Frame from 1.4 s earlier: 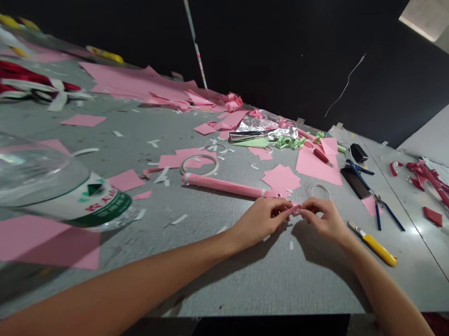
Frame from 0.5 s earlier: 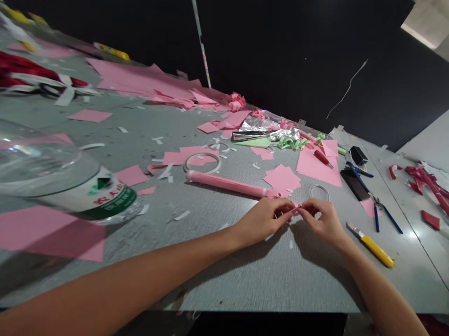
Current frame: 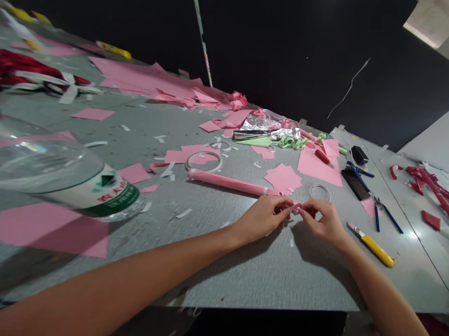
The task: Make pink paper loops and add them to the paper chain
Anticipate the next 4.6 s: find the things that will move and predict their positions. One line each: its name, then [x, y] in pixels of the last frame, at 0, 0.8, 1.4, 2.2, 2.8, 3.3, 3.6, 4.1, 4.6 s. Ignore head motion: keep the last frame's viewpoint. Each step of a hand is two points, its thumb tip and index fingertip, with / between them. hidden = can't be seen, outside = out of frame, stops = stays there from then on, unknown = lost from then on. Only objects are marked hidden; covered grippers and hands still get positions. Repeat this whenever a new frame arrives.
pink paper strip: [295, 208] [295, 208] [297, 208] [298, 199] [290, 204] [290, 209] [288, 203] [289, 210] [287, 208]
thin white tape roll: [320, 193] [320, 193] [320, 193] [320, 193] [320, 193] [320, 193] [300, 204] [301, 214] [297, 206]
left hand: [298, 208]/[299, 213] [300, 211]/[299, 215] [298, 212]/[300, 217] [295, 198]/[289, 206] [296, 203]/[292, 210] [294, 214]/[288, 219] [298, 210]/[297, 203] [294, 210]/[301, 211] [292, 207]/[299, 208]
right hand: [299, 211]/[298, 215] [300, 210]/[297, 213] [299, 208]/[301, 211] [306, 201]/[306, 206] [289, 223]/[295, 236] [315, 201]/[315, 203] [309, 204]/[308, 207] [297, 223]/[295, 228] [297, 225]/[290, 223]

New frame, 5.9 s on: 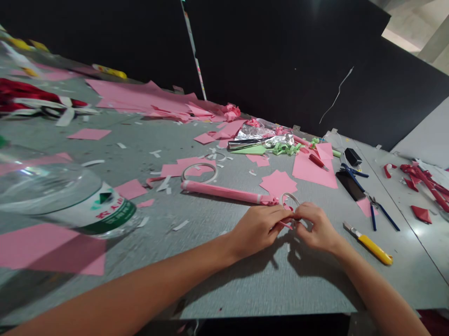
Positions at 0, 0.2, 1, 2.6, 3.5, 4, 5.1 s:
pink paper strip: [286, 222] [285, 221] [284, 220] [275, 198] [275, 198] [275, 198] [285, 202]
thin white tape roll: [289, 204] [288, 204] [294, 204] [302, 198] [315, 192] [308, 198] [308, 198]
left hand: [284, 221]/[295, 218] [284, 219]/[292, 217] [284, 219]/[289, 219] [294, 210]/[287, 204] unknown
right hand: [298, 226]/[288, 226] [299, 229]/[287, 224] [290, 219]/[284, 223] [292, 214]/[286, 218] [307, 200]/[304, 202] [294, 210]/[289, 210] [300, 208]/[303, 211]

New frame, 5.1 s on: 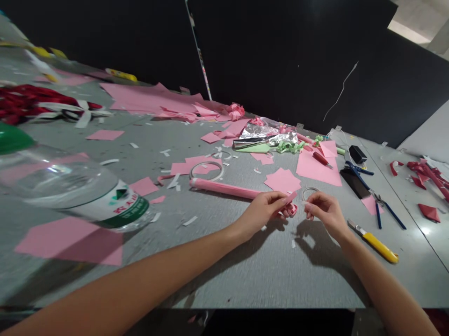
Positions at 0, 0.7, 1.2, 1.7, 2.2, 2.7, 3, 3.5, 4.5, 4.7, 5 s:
pink paper strip: [288, 199] [295, 208] [294, 209] [294, 210] [294, 210] [295, 210] [295, 210] [295, 215] [295, 213] [294, 206] [301, 196]
left hand: [296, 198]/[294, 207] [294, 209]/[297, 215] [294, 208]/[298, 215] [295, 210]/[298, 215] [296, 211]/[299, 214] [295, 213]/[299, 215] [294, 212]/[299, 215] [297, 216]/[297, 220] [299, 214]/[299, 220] [297, 211]/[297, 218] [294, 203]/[294, 210]
right hand: [304, 205]/[307, 209] [299, 210]/[300, 216] [297, 210]/[299, 216] [297, 209]/[299, 216] [299, 209]/[300, 215] [298, 208]/[300, 215] [297, 209]/[296, 212] [296, 215]/[292, 220] [299, 213]/[299, 216] [309, 199]/[309, 204] [317, 192]/[318, 196]

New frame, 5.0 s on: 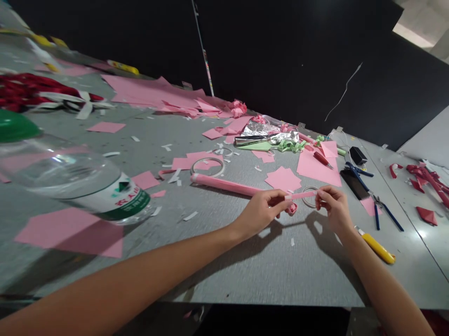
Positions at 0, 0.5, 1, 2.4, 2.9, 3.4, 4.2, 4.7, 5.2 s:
pink paper strip: [302, 195] [293, 211] [295, 214] [294, 226] [294, 227] [295, 226] [300, 226] stops
left hand: [295, 201]/[295, 209] [294, 210]/[295, 216] [295, 210]/[296, 217] [292, 207]/[293, 210] [290, 208]/[292, 210] [290, 208]/[292, 211] [293, 210]/[295, 218] [294, 210]/[293, 219] [292, 205]/[293, 207]
right hand: [318, 192]/[318, 196] [295, 212]/[291, 212] [291, 213]/[290, 219] [292, 215]/[285, 217] [292, 216]/[284, 217] [291, 215]/[287, 221] [289, 214]/[288, 222] [291, 215]/[288, 223] [292, 211]/[291, 219]

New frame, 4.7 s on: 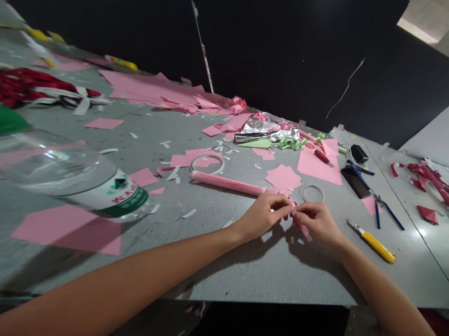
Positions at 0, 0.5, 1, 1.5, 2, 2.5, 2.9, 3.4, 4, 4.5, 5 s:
left hand: [294, 208]/[293, 217] [292, 203]/[293, 205] [292, 206]/[292, 208] [292, 205]/[292, 208] [290, 205]/[291, 208] [292, 206]/[291, 208] [291, 205]/[291, 208] [292, 205]/[291, 210] stops
right hand: [291, 214]/[288, 221] [291, 209]/[291, 218] [290, 210]/[290, 220] [290, 211]/[290, 220] [289, 211]/[290, 221] [290, 213]/[287, 220] [289, 215]/[288, 218] [289, 216]/[288, 215] stops

